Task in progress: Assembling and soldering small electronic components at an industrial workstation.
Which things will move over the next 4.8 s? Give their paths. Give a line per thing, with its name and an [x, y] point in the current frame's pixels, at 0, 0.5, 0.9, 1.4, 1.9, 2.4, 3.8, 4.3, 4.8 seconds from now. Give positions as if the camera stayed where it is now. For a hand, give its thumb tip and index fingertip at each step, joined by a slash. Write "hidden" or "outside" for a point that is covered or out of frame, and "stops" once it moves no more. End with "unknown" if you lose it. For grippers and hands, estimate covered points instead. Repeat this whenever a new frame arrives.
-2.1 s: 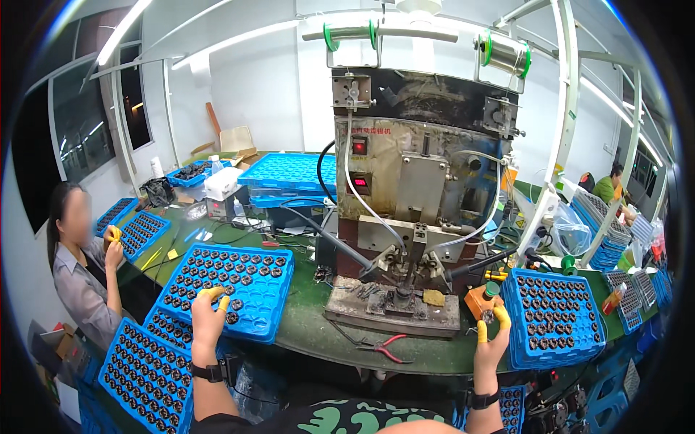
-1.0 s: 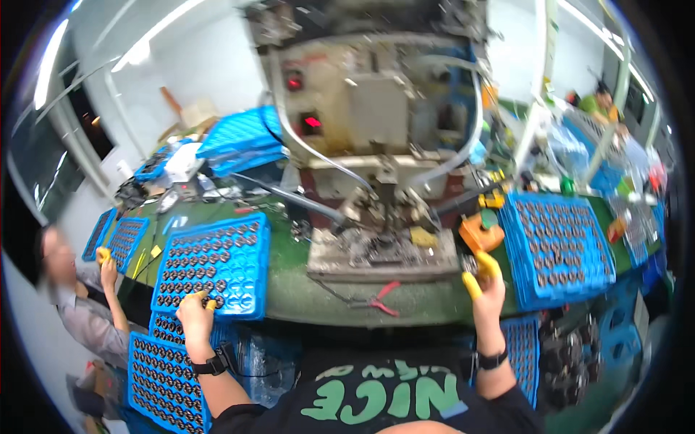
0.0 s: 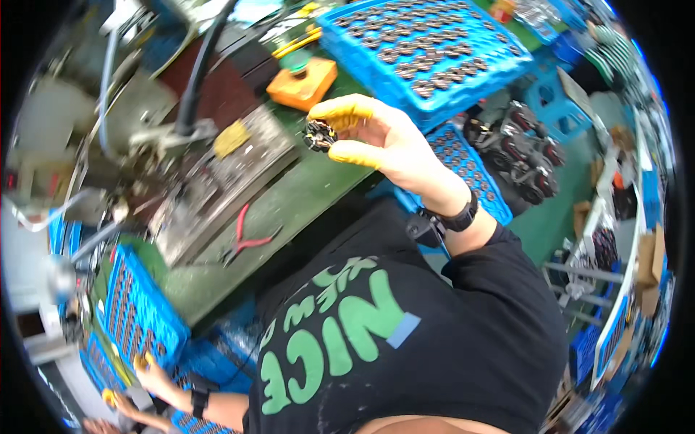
small round black stator coil: [319, 135] [484, 50] hidden hidden hidden hidden hidden hidden hidden
small round black stator coil: hidden [184, 180] [184, 180] [184, 180] [192, 170] [221, 154] [223, 244] [220, 254] [212, 261]
small round black stator coil: hidden hidden [140, 313] [154, 300] [164, 270] [181, 176] [167, 240] stops
left hand: [145, 354]/[137, 354] [141, 320]/[127, 314] [147, 310]/[132, 306] [161, 301]/[146, 299] [174, 273]/[150, 265] [192, 188]/[167, 178] [224, 261]/[216, 241] [220, 262]/[211, 245] [225, 269]/[204, 241]
right hand: [332, 153]/[317, 114] [482, 54]/[481, 41] [463, 50]/[455, 36] [201, 165]/[194, 147] [206, 186]/[200, 152] [236, 175]/[227, 135] [240, 253]/[224, 217] [241, 262]/[224, 226] [235, 257]/[223, 234]

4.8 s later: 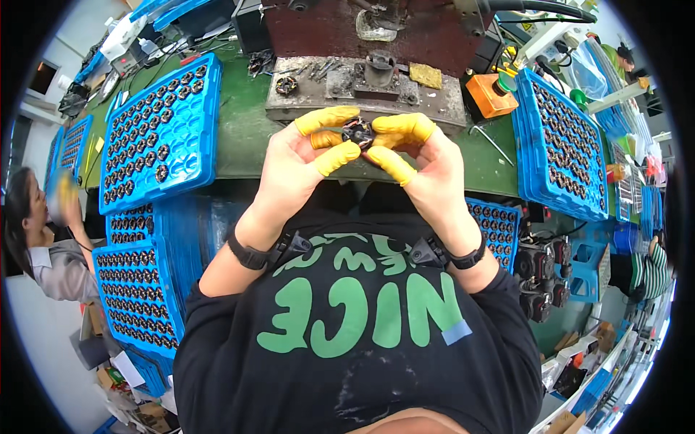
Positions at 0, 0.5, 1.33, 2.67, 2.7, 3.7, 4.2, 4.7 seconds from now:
small round black stator coil: [357, 133] [345, 128] [357, 144] [346, 132] [348, 133] [339, 137] [335, 139] [330, 136]
left hand: [352, 151]/[351, 113] [350, 154]/[341, 105] [358, 165]/[357, 126] [344, 157]/[336, 112] [345, 158]/[337, 113] [347, 157]/[331, 122] [341, 161]/[329, 135] [340, 159]/[318, 125]
right hand: [373, 151]/[380, 125] [365, 150]/[371, 131] [353, 204]/[375, 196] [344, 206]/[365, 195] [344, 206]/[365, 196] [331, 205]/[351, 197] [315, 206]/[332, 195] [326, 204]/[336, 197]

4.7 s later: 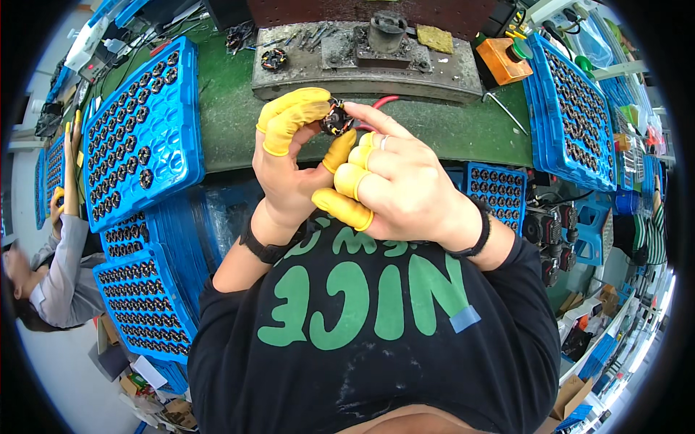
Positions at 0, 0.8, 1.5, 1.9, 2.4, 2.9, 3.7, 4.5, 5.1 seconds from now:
small round black stator coil: [336, 117] [340, 117] [342, 117] [245, 107] hidden hidden [240, 112] stops
small round black stator coil: [274, 60] [274, 60] [274, 60] [274, 60] [274, 60] [245, 87] [264, 126] stops
dirty yellow sponge pad: [434, 38] [434, 38] [434, 38] [434, 38] [434, 38] [434, 38] [471, 2] [465, 21] [468, 14]
left hand: [347, 141]/[319, 104] [351, 141]/[326, 104] [355, 146]/[326, 95] [250, 120]/[231, 96] [274, 82]/[260, 55] [257, 98]/[236, 77] [282, 132]/[254, 118] stops
right hand: [338, 197]/[350, 190] [339, 203]/[362, 193] [340, 198]/[362, 187] [390, 137]/[397, 128] [409, 129]/[414, 122] [469, 57]/[473, 46] [449, 17]/[479, 2] [461, 24]/[466, 20] [455, 24]/[465, 18]

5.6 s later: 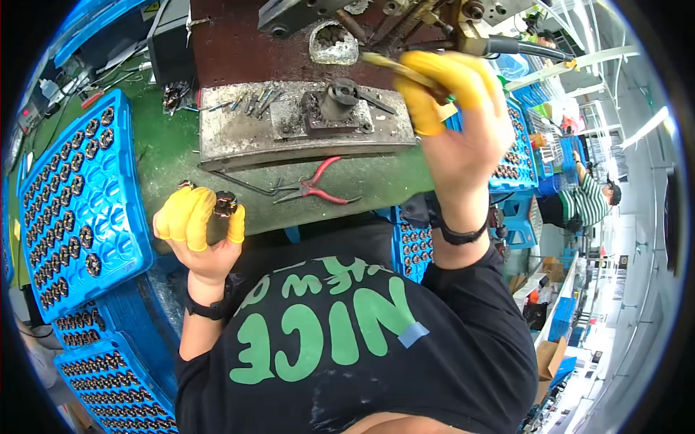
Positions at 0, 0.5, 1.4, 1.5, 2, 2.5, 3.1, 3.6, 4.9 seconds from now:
small round black stator coil: [224, 204] [226, 212] [220, 209] [222, 207] [247, 144] [326, 92] [327, 93] [334, 89] [338, 94]
dirty yellow sponge pad: [400, 71] [376, 45] [421, 77] [421, 86] [363, 89] stops
left hand: [235, 205]/[213, 195] [242, 213]/[216, 204] [233, 211]/[211, 200] [235, 209]/[212, 198] [260, 165]/[235, 125] [328, 116]/[306, 78] [341, 117]/[304, 67] [337, 117]/[343, 96] [86, 249]/[69, 243]
right hand: [400, 84]/[418, 62] [391, 59]/[403, 37] [422, 90]/[439, 82] [424, 103]/[441, 92] [384, 103]/[403, 76] [378, 139]/[406, 106] [378, 138]/[401, 107] [378, 142]/[401, 111] [422, 119]/[445, 95]

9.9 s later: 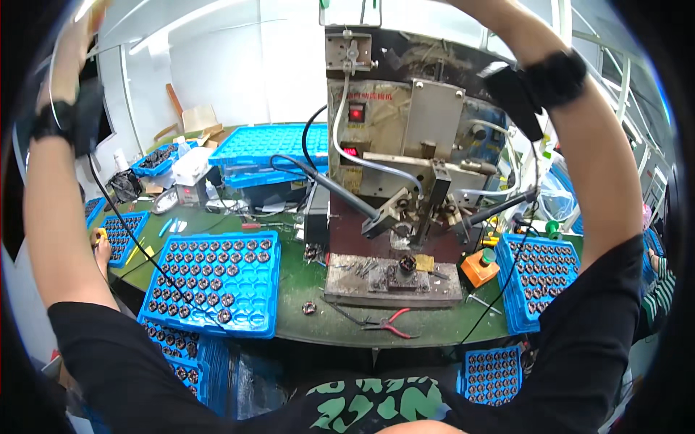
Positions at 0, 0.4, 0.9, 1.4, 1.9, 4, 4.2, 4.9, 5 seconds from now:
thin silver solder wire: [52, 92] [299, 239] [217, 125] [165, 33] [133, 65] hidden hidden hidden hidden
left hand: [106, 21]/[115, 19] [228, 215]/[238, 199] unknown
right hand: outside [378, 140]/[362, 127] [292, 92]/[235, 59] [254, 150]/[250, 100] [237, 195]/[229, 174] outside outside unknown

